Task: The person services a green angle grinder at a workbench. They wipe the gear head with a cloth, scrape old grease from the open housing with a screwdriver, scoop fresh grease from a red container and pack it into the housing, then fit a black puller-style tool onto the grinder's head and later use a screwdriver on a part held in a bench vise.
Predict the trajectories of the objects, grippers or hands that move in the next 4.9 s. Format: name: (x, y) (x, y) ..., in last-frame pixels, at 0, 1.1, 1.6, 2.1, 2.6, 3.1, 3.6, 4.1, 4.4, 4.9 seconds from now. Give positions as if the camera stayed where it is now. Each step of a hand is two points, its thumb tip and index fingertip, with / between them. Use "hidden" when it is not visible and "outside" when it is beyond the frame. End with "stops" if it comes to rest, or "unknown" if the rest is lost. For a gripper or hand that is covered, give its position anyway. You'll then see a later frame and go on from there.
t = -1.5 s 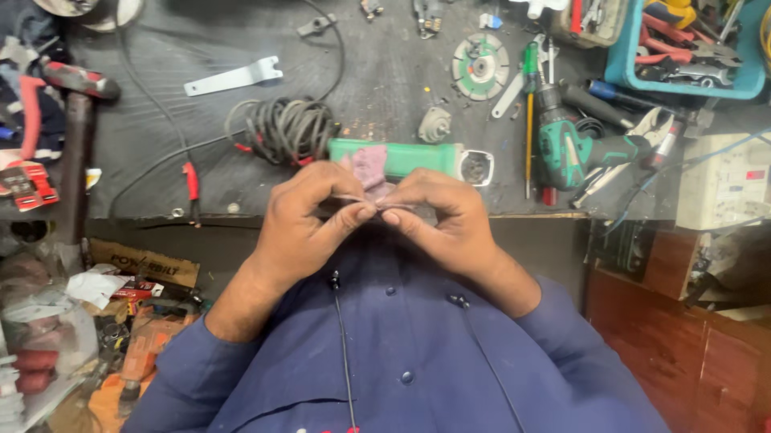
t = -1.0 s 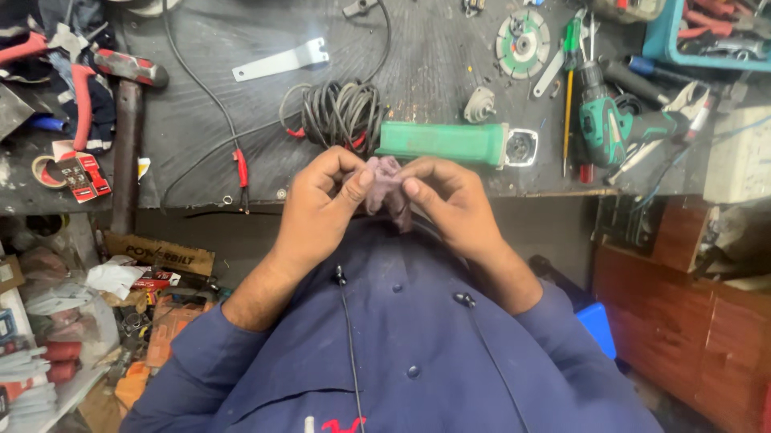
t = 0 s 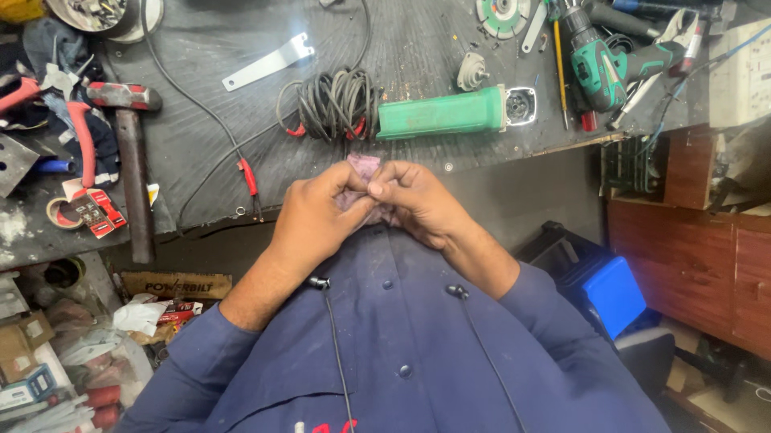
pink cloth rag: (365, 174) (431, 183) (370, 262) (421, 232) (346, 143) (473, 200) (462, 158) (418, 237) (241, 182) (254, 98)
small pink cloth strip: hidden hidden hidden hidden hidden hidden hidden (698, 272) (682, 153) (605, 151)
left hand: (373, 201)/(356, 189) (446, 248)/(407, 243) (397, 303)/(362, 286) (462, 265)/(428, 249) (525, 172)/(523, 141) (549, 198)/(545, 187) (652, 204)/(637, 193) (611, 287)/(612, 278) (381, 152)/(376, 136) (575, 168)/(581, 123)
right hand: (373, 181)/(376, 187) (480, 137)/(484, 147) (714, 158)/(705, 185) outside/(748, 117) (580, 141)/(605, 135) (561, 204)/(561, 187) (670, 205)/(659, 212) (726, 250)/(763, 233) (710, 157)/(680, 154) (609, 142)/(614, 129)

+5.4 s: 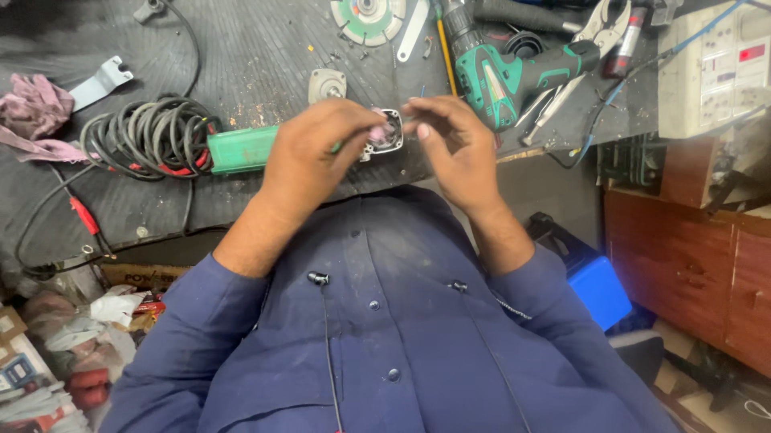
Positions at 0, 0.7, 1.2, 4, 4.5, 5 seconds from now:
small pink cloth strip: (378, 130) (329, 118) (376, 127) (361, 158) stops
green angle grinder: (289, 143) (289, 127) (287, 131) (288, 158) stops
left hand: (370, 134)/(374, 116) (322, 130)/(316, 114) (370, 146)/(374, 129) (278, 131)/(288, 113) (254, 138)/(270, 127) (323, 160)/(322, 112)
right hand: (419, 128)/(415, 97) (364, 138)/(372, 94) (373, 143)/(383, 102) unknown

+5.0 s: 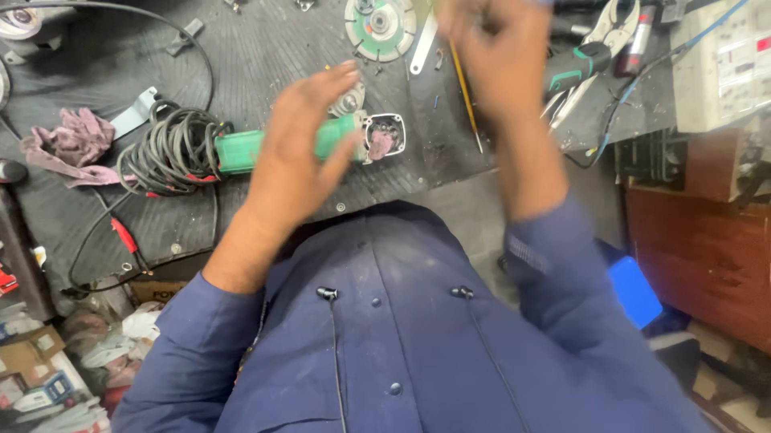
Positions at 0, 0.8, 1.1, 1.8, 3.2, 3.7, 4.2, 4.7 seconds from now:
small pink cloth strip: (381, 144) (394, 133) (390, 132) (403, 117) (400, 135) (402, 127) stops
left hand: (352, 141)/(351, 91) (388, 164)/(389, 143) (382, 160)/(375, 153) (398, 136)/(392, 116) (385, 164)/(378, 148) (379, 150)/(390, 124) (383, 147)/(385, 129) (383, 148)/(385, 131)

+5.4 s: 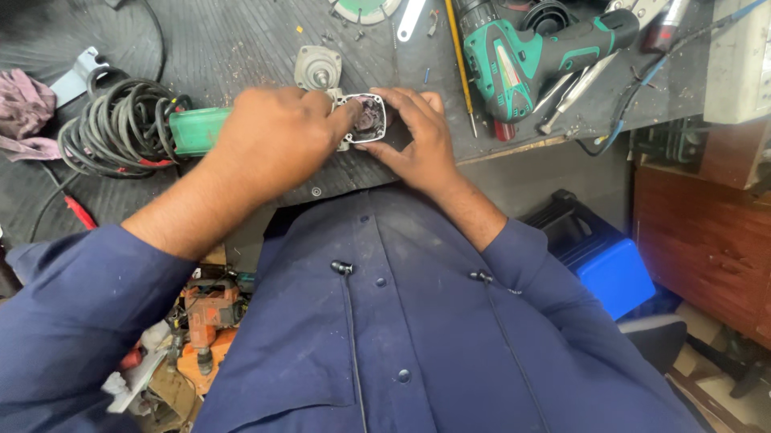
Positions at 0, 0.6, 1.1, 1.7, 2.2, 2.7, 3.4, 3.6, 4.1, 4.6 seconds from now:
small pink cloth strip: (367, 117) (364, 119) (369, 116) (362, 113) (358, 109) (362, 115) (363, 130) (351, 127) (362, 131) (362, 128)
small yellow-handled screwdriver: hidden hidden (355, 129) (339, 140) (326, 149) (346, 137) (338, 151) (336, 155) (323, 156) (323, 141)
left hand: (328, 129)/(349, 106) (352, 168)/(350, 147) (352, 136)/(350, 114) (350, 149)/(342, 139) (335, 148)/(333, 121) (356, 145)/(349, 119) (363, 165)/(358, 138) (339, 167)/(327, 149) (346, 149)/(335, 140) (349, 137)/(344, 125)

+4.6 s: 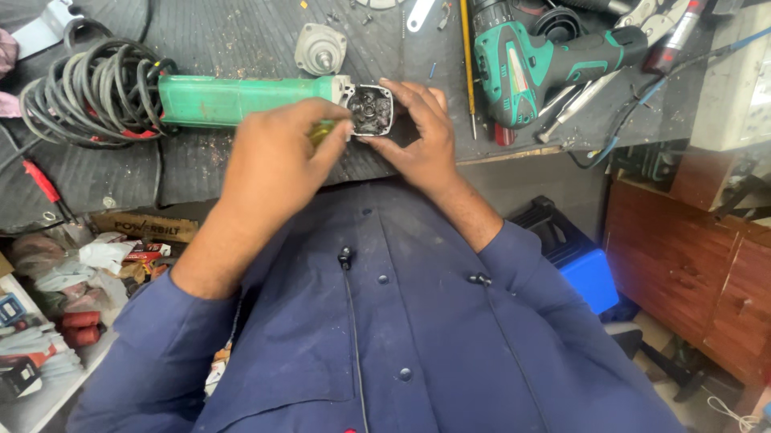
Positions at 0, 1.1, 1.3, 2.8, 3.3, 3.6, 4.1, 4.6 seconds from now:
small pink cloth strip: (365, 119) (367, 121) (364, 119) (373, 110) (371, 105) stops
small yellow-handled screwdriver: (323, 129) hidden hidden (351, 134) hidden hidden hidden hidden
left hand: (351, 127)/(346, 114) (359, 145)/(344, 135) (353, 148)/(336, 142) (362, 141)/(363, 119) (364, 154)/(361, 133) (355, 125)/(354, 106) (365, 125)/(358, 106) (357, 135)/(350, 111)

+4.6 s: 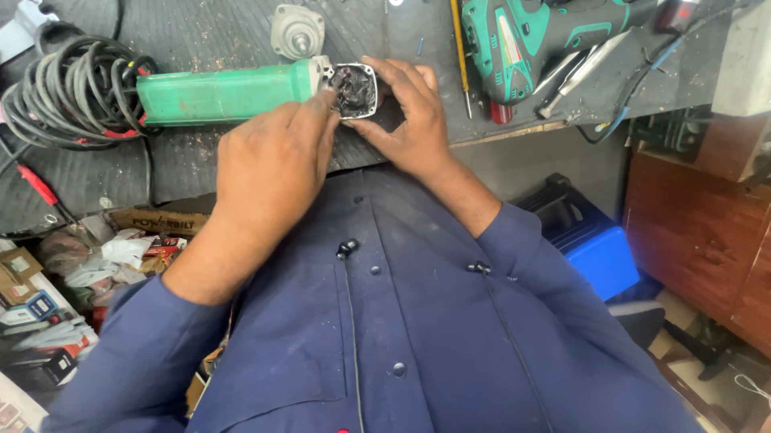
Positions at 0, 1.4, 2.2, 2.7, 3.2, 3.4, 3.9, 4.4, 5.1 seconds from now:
green angle grinder: (255, 95) (257, 93) (253, 96) (254, 94) (258, 92) (258, 93) (250, 94) (233, 102) (241, 106)
small yellow-handled screwdriver: hidden hidden hidden hidden (340, 110) (324, 135) (318, 134) (286, 148) hidden
left hand: (333, 122)/(324, 97) (349, 125)/(340, 99) (336, 129)/(327, 105) (341, 140)/(343, 114) (338, 117)/(332, 94) (338, 137)/(338, 113) (337, 131)/(334, 100) (308, 145)/(302, 113) (346, 111)/(343, 88)
right hand: (351, 124)/(367, 60) (353, 123)/(368, 61) (351, 124)/(365, 61) (351, 125)/(365, 62) (352, 126)/(366, 63) (354, 126)/(367, 63) (352, 129)/(366, 59) (354, 130)/(365, 63) (382, 107)/(397, 67)

